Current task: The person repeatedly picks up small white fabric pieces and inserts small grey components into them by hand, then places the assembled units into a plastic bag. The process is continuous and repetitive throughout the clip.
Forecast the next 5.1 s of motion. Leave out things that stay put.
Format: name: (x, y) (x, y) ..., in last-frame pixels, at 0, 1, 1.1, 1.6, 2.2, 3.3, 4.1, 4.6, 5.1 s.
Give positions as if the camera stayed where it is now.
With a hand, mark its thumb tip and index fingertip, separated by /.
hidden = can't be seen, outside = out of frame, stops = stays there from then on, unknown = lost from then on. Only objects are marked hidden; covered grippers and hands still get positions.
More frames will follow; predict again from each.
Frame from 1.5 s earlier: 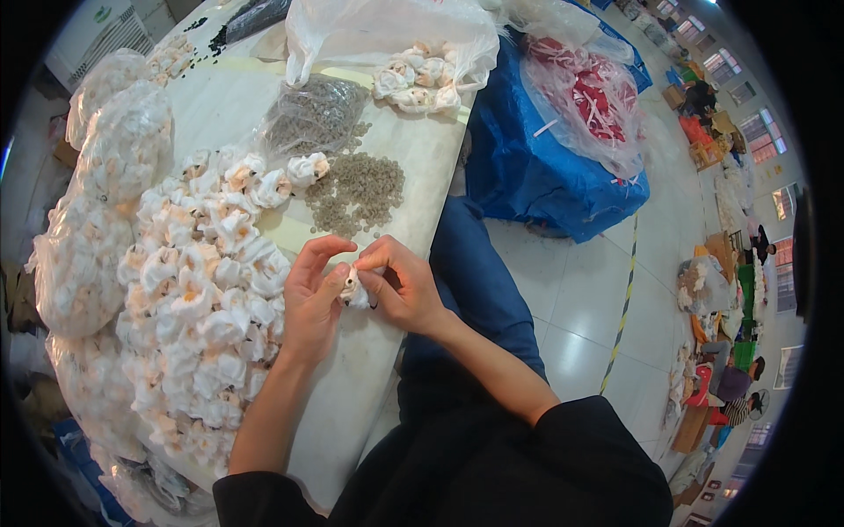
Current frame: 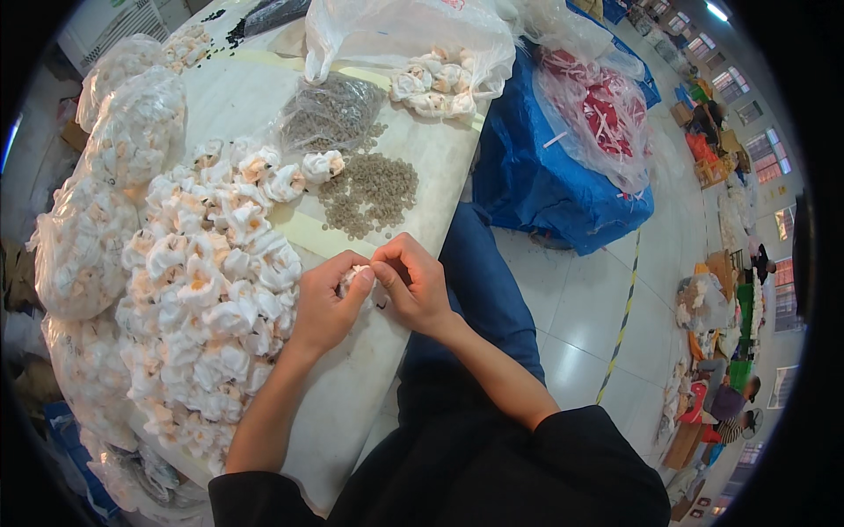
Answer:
small white fabric piece: (359, 281) (347, 268) (346, 268) (343, 267) (345, 267) (358, 279) hidden hidden hidden
small white fabric piece: hidden hidden hidden hidden hidden hidden hidden (411, 91) (417, 173)
left hand: (368, 270)/(368, 270) (347, 258)/(348, 256) (346, 257)/(348, 256) (344, 257)/(346, 254) (347, 257)/(349, 254) (365, 272)/(366, 264) (261, 212)/(249, 183) (349, 254)/(347, 227) (405, 202)/(407, 168)
right hand: (373, 266)/(378, 264) (354, 217)/(353, 206) (353, 216)/(351, 205) (342, 214)/(343, 206) (367, 242)/(368, 246) (375, 267)/(381, 259) (371, 253)/(365, 243) (421, 84)/(427, 79) (429, 178)/(442, 184)

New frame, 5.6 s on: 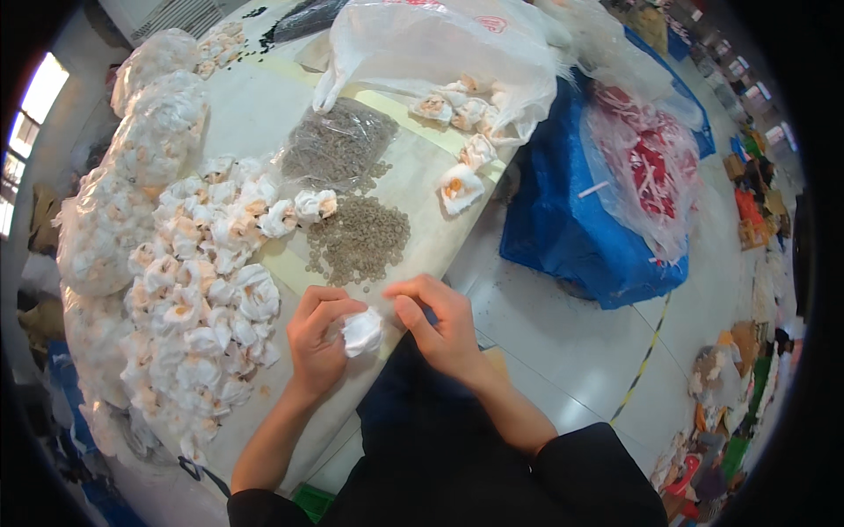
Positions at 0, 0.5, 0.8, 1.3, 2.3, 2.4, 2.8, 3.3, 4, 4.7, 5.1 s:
small white fabric piece: (361, 332) (350, 340) (353, 340) (349, 341) (354, 342) (352, 341) (347, 335) (337, 323) (335, 321) (346, 324) (344, 326)
left hand: (352, 321)/(357, 305) (364, 332)/(348, 324) (369, 331)/(353, 319) (362, 333)/(356, 320) (365, 334)/(364, 329) (363, 332)/(361, 328) (359, 328)/(355, 323) (344, 313)/(341, 311) (345, 314)/(346, 306) (354, 318)/(353, 309) (355, 317)/(354, 308)
right hand: (394, 306)/(391, 305) (367, 333)/(365, 321) (370, 333)/(366, 318) (368, 323)/(365, 317) (371, 322)/(375, 319) (368, 324)/(374, 321) (366, 318)/(371, 313) (372, 257)/(375, 251) (353, 298)/(351, 300) (363, 312)/(368, 303) (364, 308)/(367, 302)

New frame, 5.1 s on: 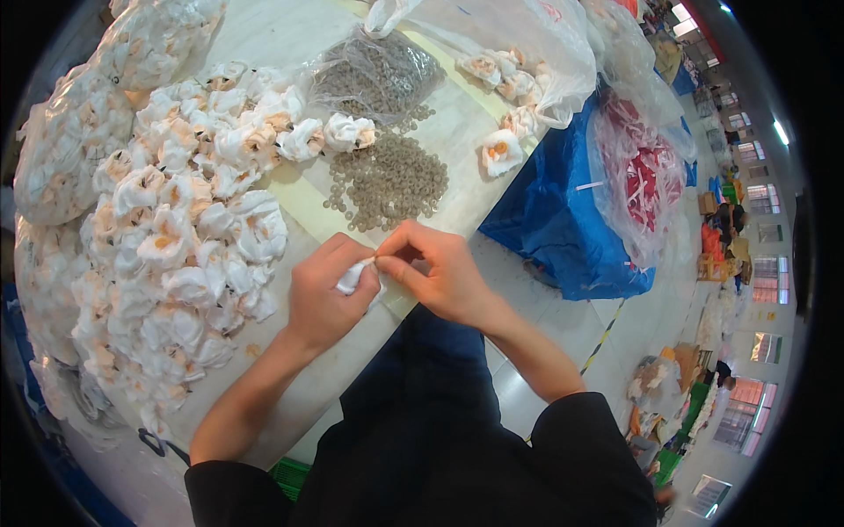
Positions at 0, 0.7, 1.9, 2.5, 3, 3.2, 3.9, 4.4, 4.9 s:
small white fabric piece: (357, 277) (344, 244) (331, 240) (333, 242) (332, 242) (332, 252) (355, 286) (344, 279) (344, 278)
left hand: (369, 268)/(371, 258) (349, 257)/(342, 227) (331, 253)/(324, 220) (334, 256)/(327, 221) (329, 255)/(321, 219) (341, 255)/(335, 220) (371, 279)/(368, 277) (353, 271)/(351, 272) (353, 269)/(351, 272)
right hand: (386, 258)/(390, 252) (362, 268)/(370, 254) (349, 256)/(358, 248) (356, 258)/(366, 248) (351, 260)/(364, 249) (350, 261)/(360, 252) (374, 262)/(379, 260) (415, 233)/(416, 222) (406, 206)/(409, 197)

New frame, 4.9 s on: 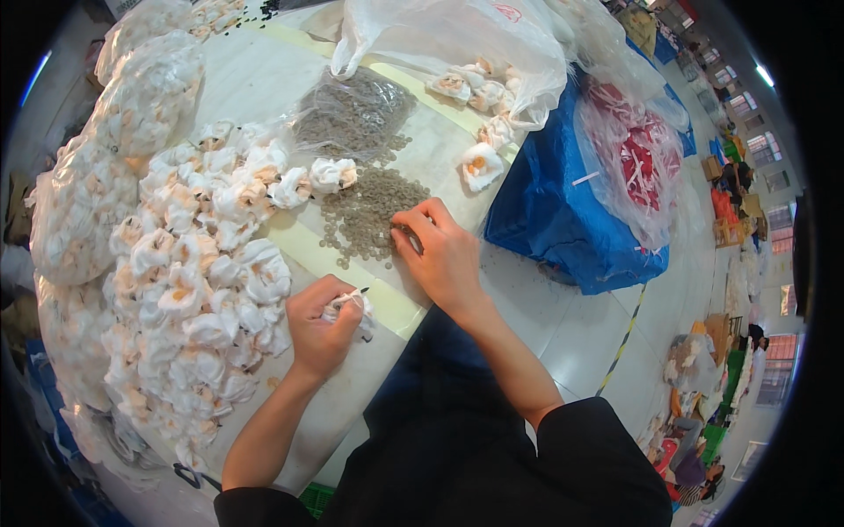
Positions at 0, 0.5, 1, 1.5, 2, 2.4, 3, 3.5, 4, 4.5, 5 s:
white plastic bag with red print: (456, 40) (456, 40) (456, 40) (456, 40) (456, 40) (456, 40) (456, 40) (456, 40) (456, 40) (456, 40) (466, 19)
left hand: (355, 299)/(355, 302) (354, 297)/(355, 302) (357, 297)/(356, 300) (357, 298)/(357, 299) (362, 300)/(362, 301) (367, 302)/(365, 300) (370, 307)/(368, 300) (226, 242)/(214, 206) (287, 270)/(284, 222) (371, 305)/(380, 280) (373, 303)/(382, 281)
right hand: (399, 233)/(399, 224) (395, 228)/(397, 221) (389, 229)/(393, 224) (379, 272)/(371, 271) (375, 288)/(373, 282) (378, 295)/(381, 286) (377, 299)/(380, 290) (362, 320)/(363, 310) (422, 191)/(436, 168) (475, 78)/(491, 59) (498, 67)/(517, 68)

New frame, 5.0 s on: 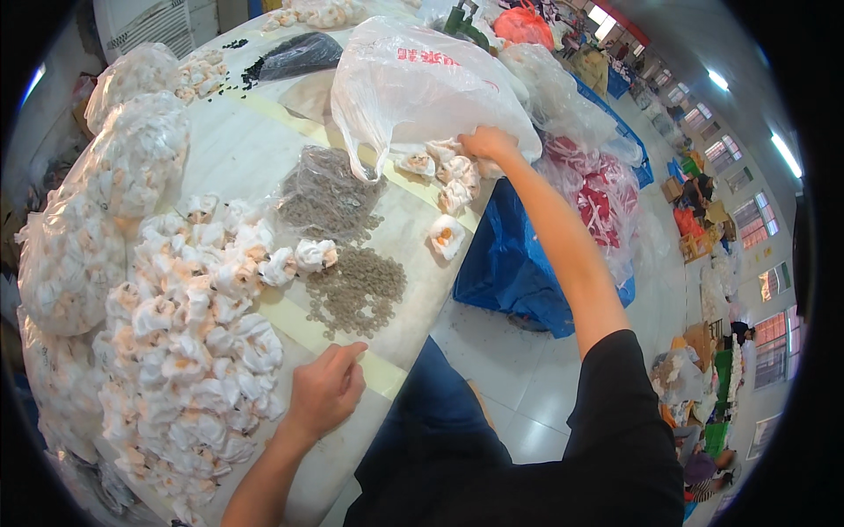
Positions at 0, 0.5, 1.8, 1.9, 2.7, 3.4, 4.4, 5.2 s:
white fabric piece with orange spot: (446, 237) (446, 237) (357, 374) (358, 373) (356, 378) (361, 382) (339, 378) (312, 360)
white plastic bag with red print: (429, 92) (425, 123) stops
left hand: (357, 369)/(363, 348) (354, 367)/(362, 351) (352, 375)/(347, 358) (352, 373)/(348, 356) (357, 382)/(358, 360) (354, 385)/(355, 370) (351, 372)/(345, 369) (321, 350)/(321, 353)
right hand: (459, 136)/(476, 135) (436, 131)/(438, 126) (372, 388)/(377, 380) (372, 385)/(377, 377) (373, 369)/(373, 367) (371, 367)/(372, 367) (354, 363)/(358, 359) (334, 310)/(338, 304)

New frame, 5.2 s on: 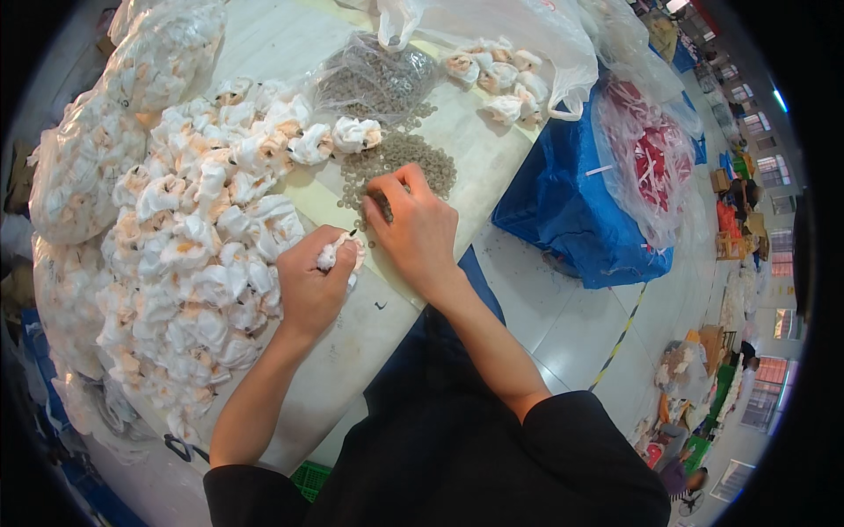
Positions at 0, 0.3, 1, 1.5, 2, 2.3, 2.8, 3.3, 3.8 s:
white fabric piece with orange spot: (338, 254) (337, 254) (338, 258) (340, 255) (341, 256) (344, 255) (347, 260) (354, 264) (360, 266)
left hand: (350, 243)/(349, 248) (350, 243)/(349, 248) (349, 245)/(347, 251) (355, 248)/(348, 256) (352, 248)/(349, 253) (357, 248)/(353, 255) (361, 249)/(358, 252) (368, 258)/(368, 252) (375, 264)/(376, 256)
right hand: (370, 201)/(376, 195) (368, 201)/(373, 197) (366, 194)/(373, 192) (381, 209)/(382, 199) (366, 195)/(374, 192) (365, 191)/(374, 190) (380, 236)/(378, 234) (384, 241)/(378, 239) (389, 244)/(383, 241)

